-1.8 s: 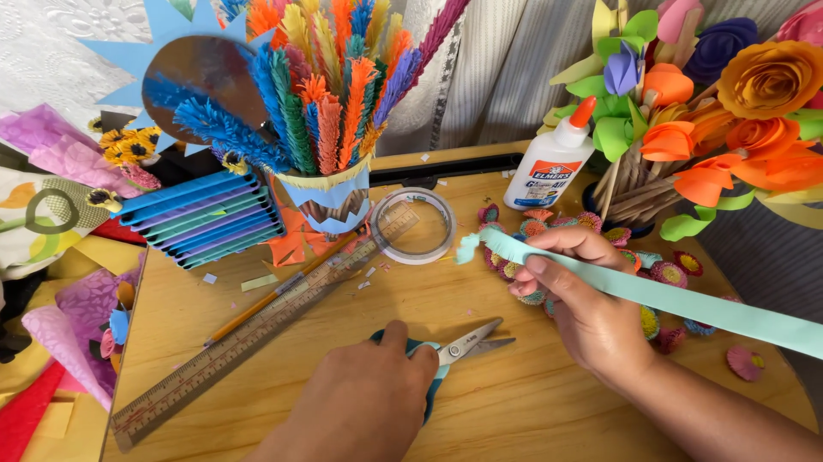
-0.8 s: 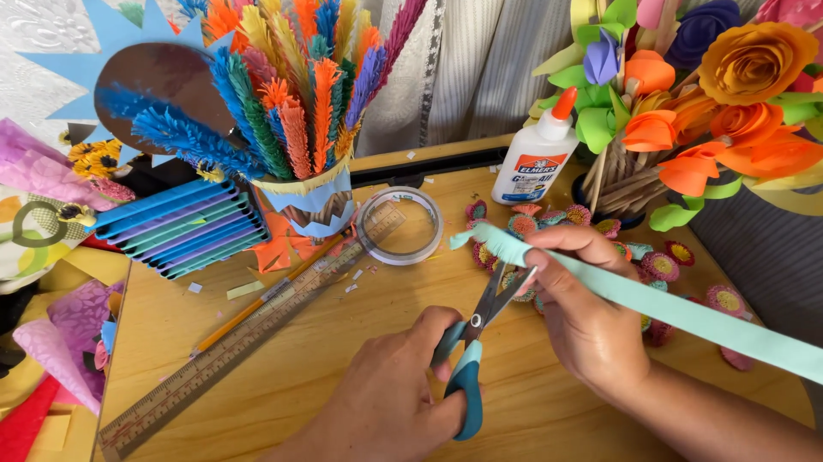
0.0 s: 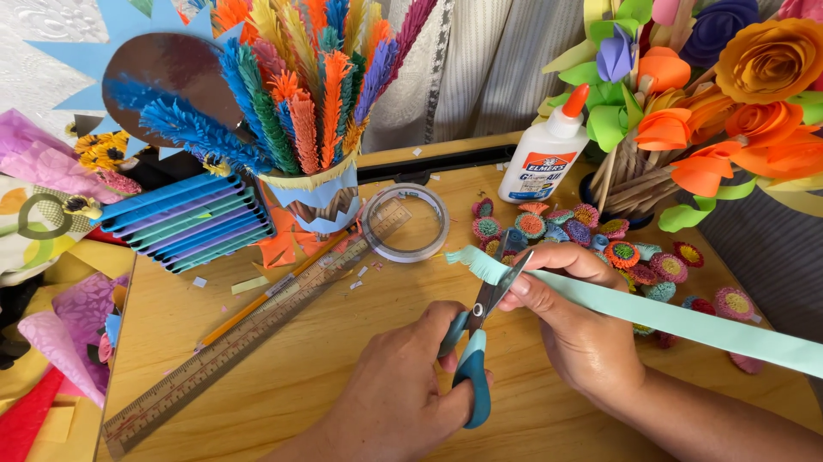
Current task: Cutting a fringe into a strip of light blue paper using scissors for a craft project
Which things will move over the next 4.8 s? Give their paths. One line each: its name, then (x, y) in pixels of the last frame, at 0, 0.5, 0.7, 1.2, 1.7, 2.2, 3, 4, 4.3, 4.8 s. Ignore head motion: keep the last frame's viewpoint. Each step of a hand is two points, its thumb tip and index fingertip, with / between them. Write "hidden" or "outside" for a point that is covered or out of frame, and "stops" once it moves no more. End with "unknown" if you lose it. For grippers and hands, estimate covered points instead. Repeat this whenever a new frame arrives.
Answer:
left hand: (479, 380)/(466, 335) (477, 381)/(473, 340) (473, 382)/(470, 348) (463, 381)/(473, 342) (468, 383)/(469, 353) (461, 380)/(474, 343) (460, 380)/(464, 349) (455, 378)/(463, 350) (462, 380)/(465, 353) (461, 382)/(464, 352)

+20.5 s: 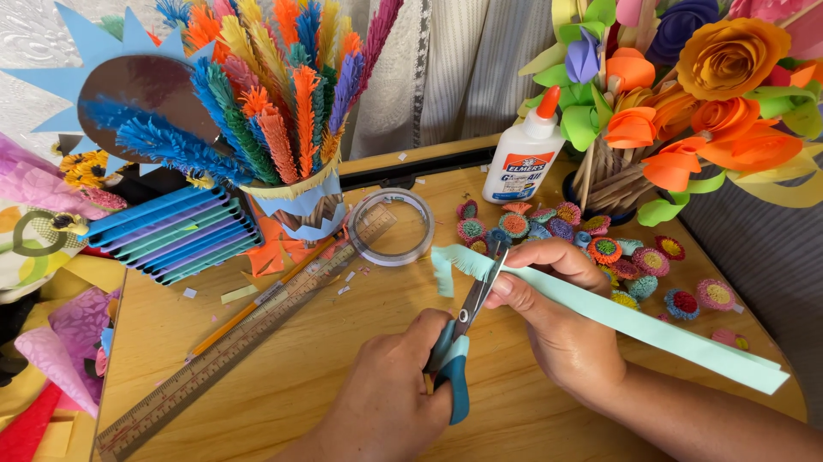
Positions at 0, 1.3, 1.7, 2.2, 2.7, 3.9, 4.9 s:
light blue paper strip: (577, 299) (569, 298) (568, 299) (564, 299) (563, 298) (559, 291) (557, 293)
left hand: (442, 383)/(454, 346) (446, 385)/(450, 353) (446, 386)/(448, 356) (445, 383)/(440, 360) (446, 383)/(442, 362) (437, 379)/(448, 348) (435, 381)/(437, 358)

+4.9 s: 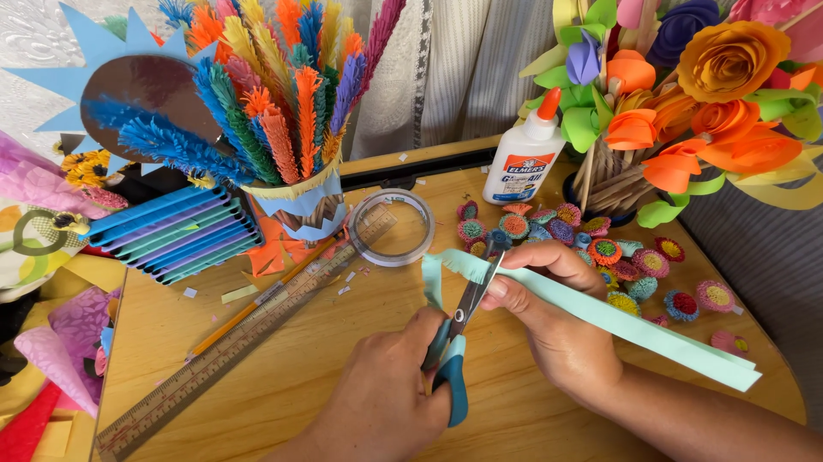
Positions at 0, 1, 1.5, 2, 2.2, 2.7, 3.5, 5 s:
teal-handled scissors: (457, 320) (455, 323) (455, 322) (456, 322) (458, 322) (457, 322) (458, 325) (430, 326)
light blue paper strip: (558, 294) (555, 294) (551, 293) (551, 291) (552, 289) (550, 289) (547, 294) (541, 255)
left hand: (436, 382)/(438, 359) (440, 383)/(435, 362) (440, 384)/(436, 363) (441, 383)/(435, 365) (440, 381)/(441, 364) (443, 383)/(455, 352) (444, 387)/(445, 360) (389, 378)/(393, 331)
right hand: (492, 287)/(503, 268) (490, 288)/(503, 269) (487, 289)/(499, 269) (489, 289)/(501, 269) (492, 287)/(504, 267) (492, 286)/(503, 267) (491, 292)/(502, 273) (509, 259)/(518, 237)

